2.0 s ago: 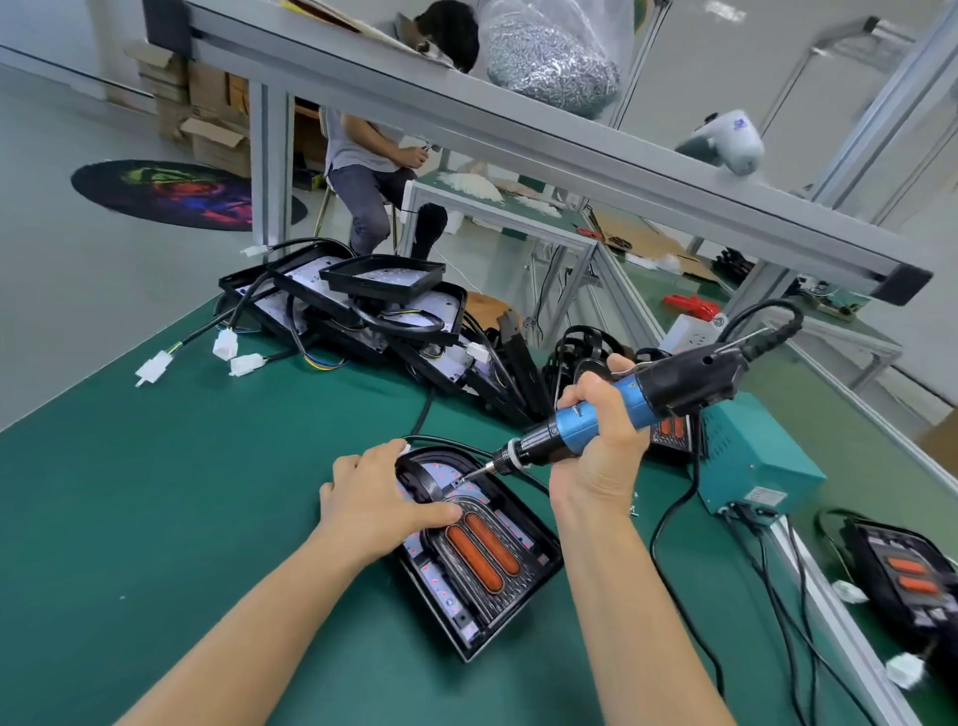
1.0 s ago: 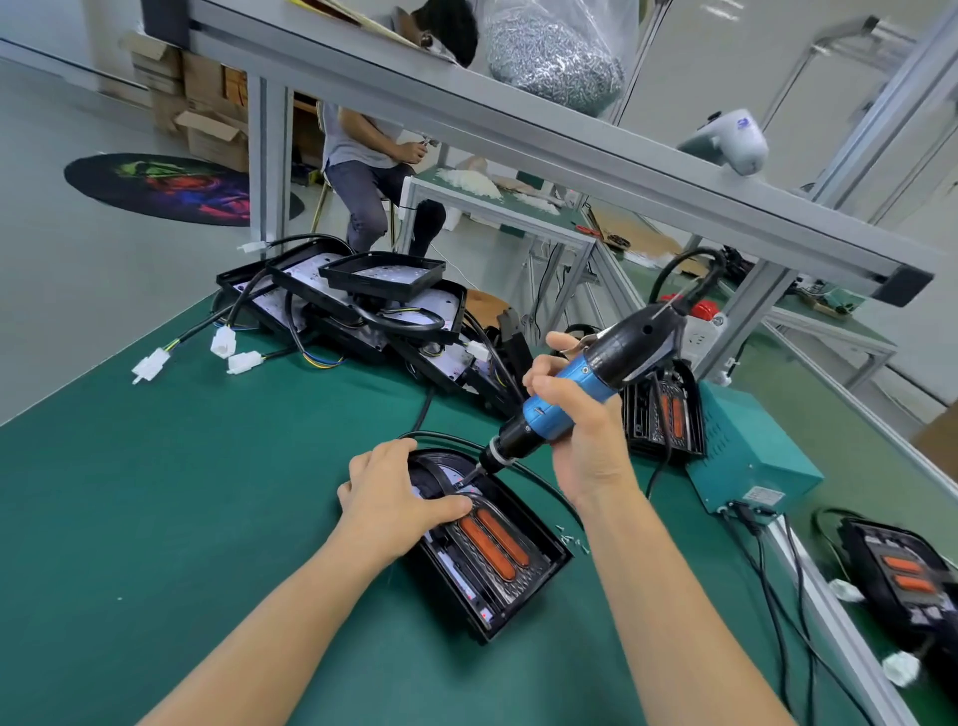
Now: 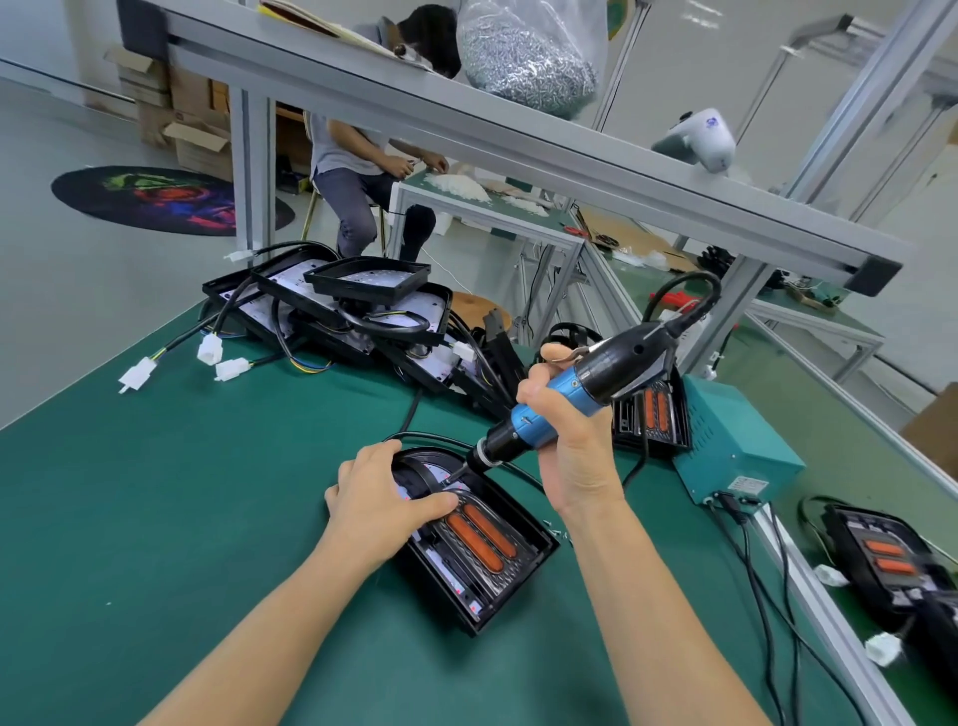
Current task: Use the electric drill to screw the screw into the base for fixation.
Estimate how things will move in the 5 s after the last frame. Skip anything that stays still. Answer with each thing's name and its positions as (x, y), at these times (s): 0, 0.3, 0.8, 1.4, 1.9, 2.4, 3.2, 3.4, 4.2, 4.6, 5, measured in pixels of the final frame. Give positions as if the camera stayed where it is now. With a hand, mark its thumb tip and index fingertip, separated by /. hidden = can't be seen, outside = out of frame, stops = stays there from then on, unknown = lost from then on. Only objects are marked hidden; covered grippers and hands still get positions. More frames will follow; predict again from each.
blue and black electric screwdriver: (575, 391) (570, 385) (594, 409) (815, 535) (853, 564) (845, 564) (890, 573) (916, 577) (885, 553) (833, 528) (737, 507)
left hand: (455, 488)/(399, 432) (456, 488)/(400, 430) (450, 489)/(399, 431) (467, 464)/(455, 431) (544, 513)/(562, 517) (543, 511)/(556, 517) (561, 481)/(564, 495) (556, 505)/(565, 501) (556, 541)/(571, 524) (527, 533)/(546, 526) (497, 518)/(511, 533)
right hand: (515, 389)/(538, 354) (512, 385)/(537, 377) (542, 391)/(570, 364) (768, 473)/(820, 476) (800, 502)/(852, 503) (787, 504)/(844, 500) (829, 507)/(891, 508) (851, 502)/(918, 507) (830, 484)/(873, 470) (771, 471)/(816, 458) (677, 469)/(715, 452)

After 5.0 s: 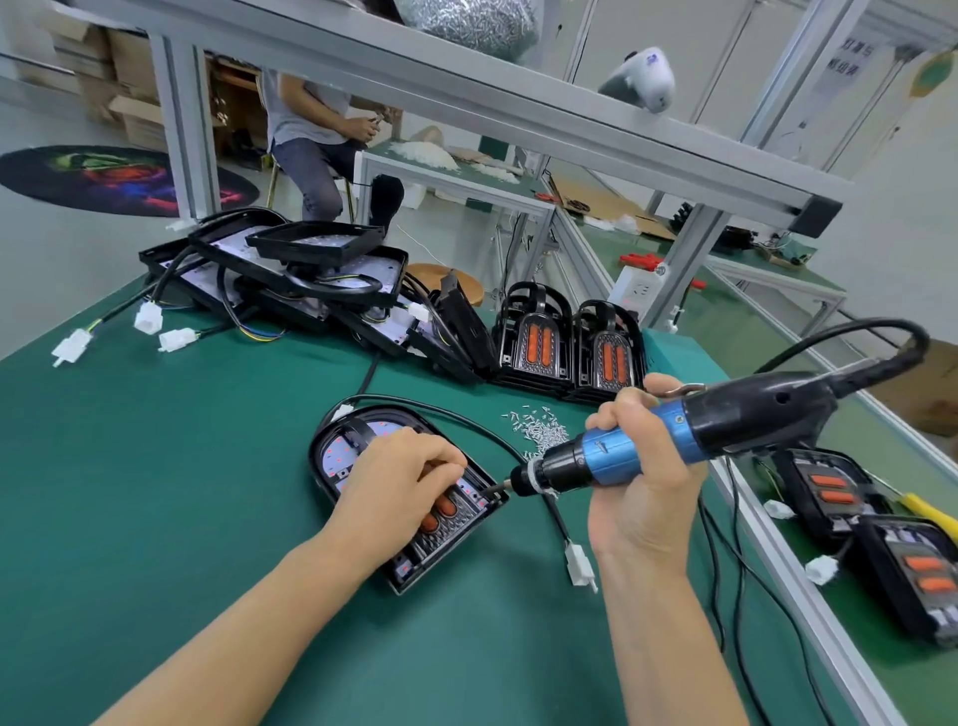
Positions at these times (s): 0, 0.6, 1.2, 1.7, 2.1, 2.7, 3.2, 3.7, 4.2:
blue and black electric screwdriver: (666, 434) (641, 428) (758, 511) (791, 583) (778, 567) (810, 518) (748, 477) (708, 462) (586, 469)
left hand: (448, 467)/(461, 481) (465, 457)/(464, 473) (491, 436)/(489, 449) (516, 450)/(519, 464) (506, 455)/(508, 462) (486, 473)/(488, 488) (448, 490)/(451, 504) (427, 493)/(426, 514) (385, 498)/(387, 511)
right hand: (610, 403)/(646, 384) (584, 400)/(611, 402) (716, 455)/(760, 445) (753, 523)/(797, 523) (735, 509)/(784, 509) (772, 459)/(812, 458) (702, 422)/(739, 399) (660, 412)/(694, 387) (520, 441)/(556, 413)

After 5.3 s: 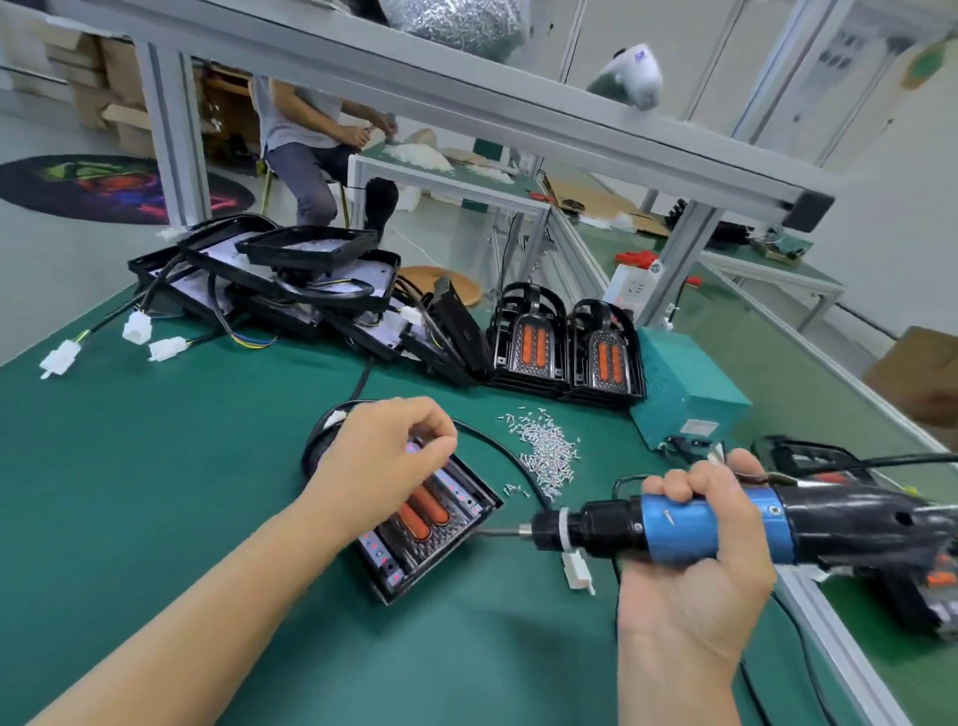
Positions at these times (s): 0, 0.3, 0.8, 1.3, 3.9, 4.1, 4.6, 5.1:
blue and black electric screwdriver: (741, 525) (783, 562) (804, 537) (778, 501) (408, 378) (414, 376) (533, 373) (686, 414)
left hand: (446, 442)/(451, 455) (513, 438)/(527, 437) (496, 463)/(516, 465) (494, 438)/(498, 450) (320, 456)/(325, 465) (323, 452)/(327, 462) (324, 452)/(329, 464) (362, 429)/(352, 441)
right hand: (696, 470)/(734, 458) (743, 503)/(789, 501) (757, 487)/(803, 480) (733, 450)/(774, 445) (381, 359)/(409, 338) (389, 361)/(412, 337) (491, 345)/(527, 321) (643, 382)/(658, 384)

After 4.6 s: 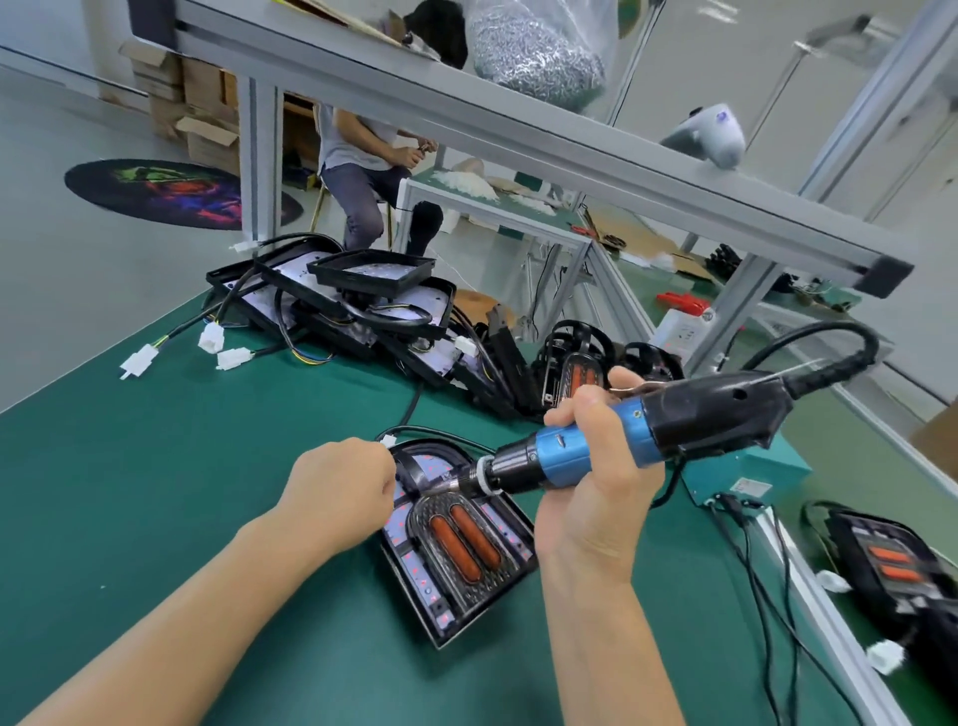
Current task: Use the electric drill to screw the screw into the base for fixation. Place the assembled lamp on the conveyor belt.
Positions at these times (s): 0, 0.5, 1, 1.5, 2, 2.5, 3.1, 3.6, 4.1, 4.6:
blue and black electric screwdriver: (626, 434) (752, 486) (777, 499) (810, 497) (829, 493) (724, 571) (716, 553) (732, 581) stops
left hand: (378, 478)/(380, 490) (418, 460)/(408, 470) (732, 502)/(779, 471) (753, 505)/(787, 495) (617, 430)/(618, 448) (538, 458)/(552, 470) (530, 385)/(537, 395) (359, 514)/(308, 482) (419, 539)/(345, 493) (412, 543)/(359, 496)
right hand: (572, 396)/(607, 374) (716, 445)/(731, 448) (733, 454)/(769, 451) (772, 445)/(789, 454) (845, 417)/(799, 456) (686, 527)/(712, 574) (646, 517)/(661, 522) (600, 526)/(611, 542) (529, 497)/(517, 507) (497, 539)/(481, 500)

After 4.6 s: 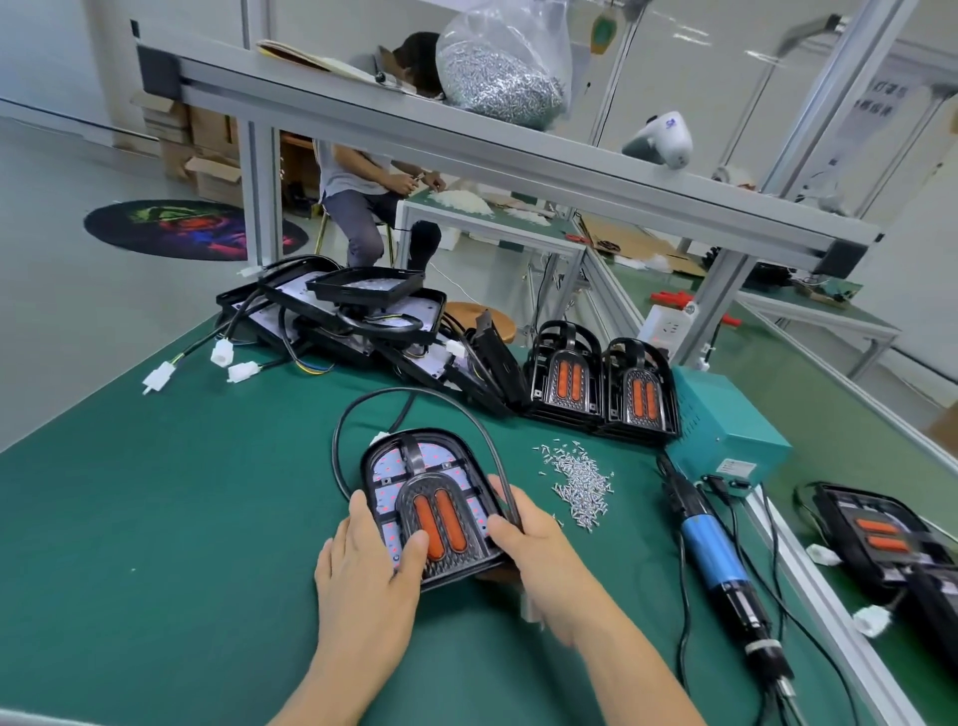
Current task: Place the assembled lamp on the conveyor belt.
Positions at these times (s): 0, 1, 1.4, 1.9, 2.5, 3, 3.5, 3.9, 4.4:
black lamp with orange strips: (433, 510) (590, 473) (813, 537) outside outside outside outside outside outside
left hand: (408, 524)/(360, 486) (528, 448)/(544, 422) (702, 482)/(719, 454) outside outside outside (885, 631)/(882, 555) (865, 605)/(868, 550) (840, 577)/(863, 550)
right hand: (487, 519)/(470, 483) (633, 516)/(675, 472) (864, 607)/(948, 576) outside outside outside outside outside outside

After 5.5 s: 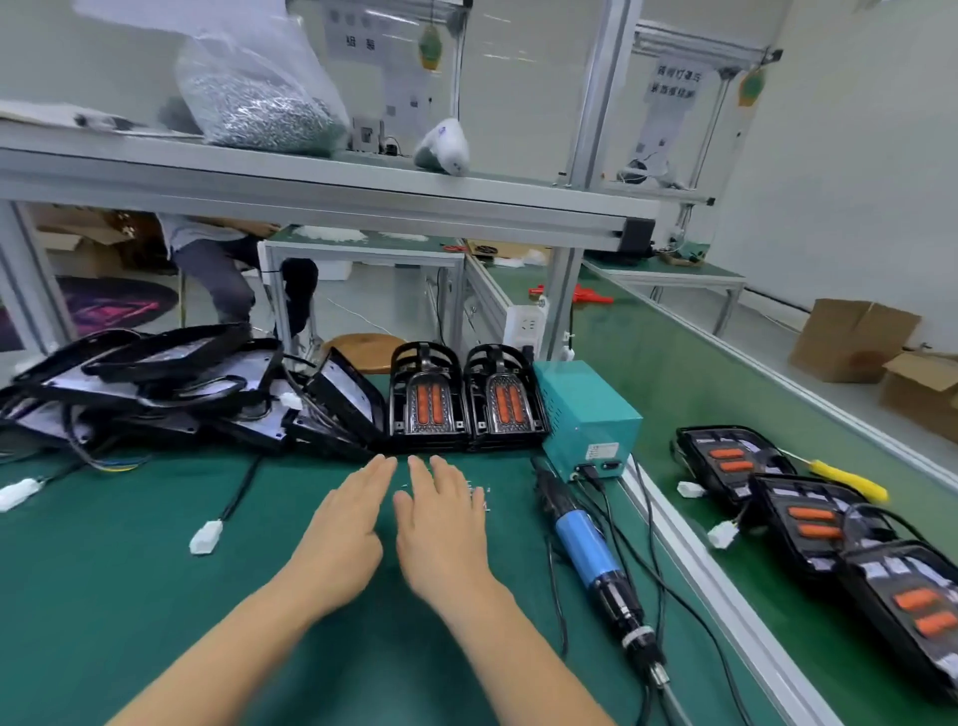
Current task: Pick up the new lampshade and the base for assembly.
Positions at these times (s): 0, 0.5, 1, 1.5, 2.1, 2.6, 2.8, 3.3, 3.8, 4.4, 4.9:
black base with white LED board: (172, 353) (172, 353) (157, 347) (164, 344) (213, 442) (257, 556) (303, 583) (313, 611) (311, 597) (317, 591) (320, 585)
left hand: (352, 527)/(382, 444) (240, 499)/(262, 429) (163, 362)/(165, 310) (180, 353)/(195, 350) (189, 506)/(236, 502) (284, 654)/(291, 632) (201, 581)/(212, 569) (127, 532)/(166, 485) (227, 522)/(225, 509) (217, 545)/(234, 541) (206, 535)/(218, 517)
right hand: (405, 486)/(416, 447) (306, 549)/(320, 506) (299, 540)/(324, 589) (304, 656)/(325, 588) (265, 486)/(277, 472) (288, 523)/(287, 504) (325, 537)/(300, 532) (334, 560)/(343, 569) (324, 536)/(339, 553) (405, 443)/(423, 425) (410, 417)/(439, 393)

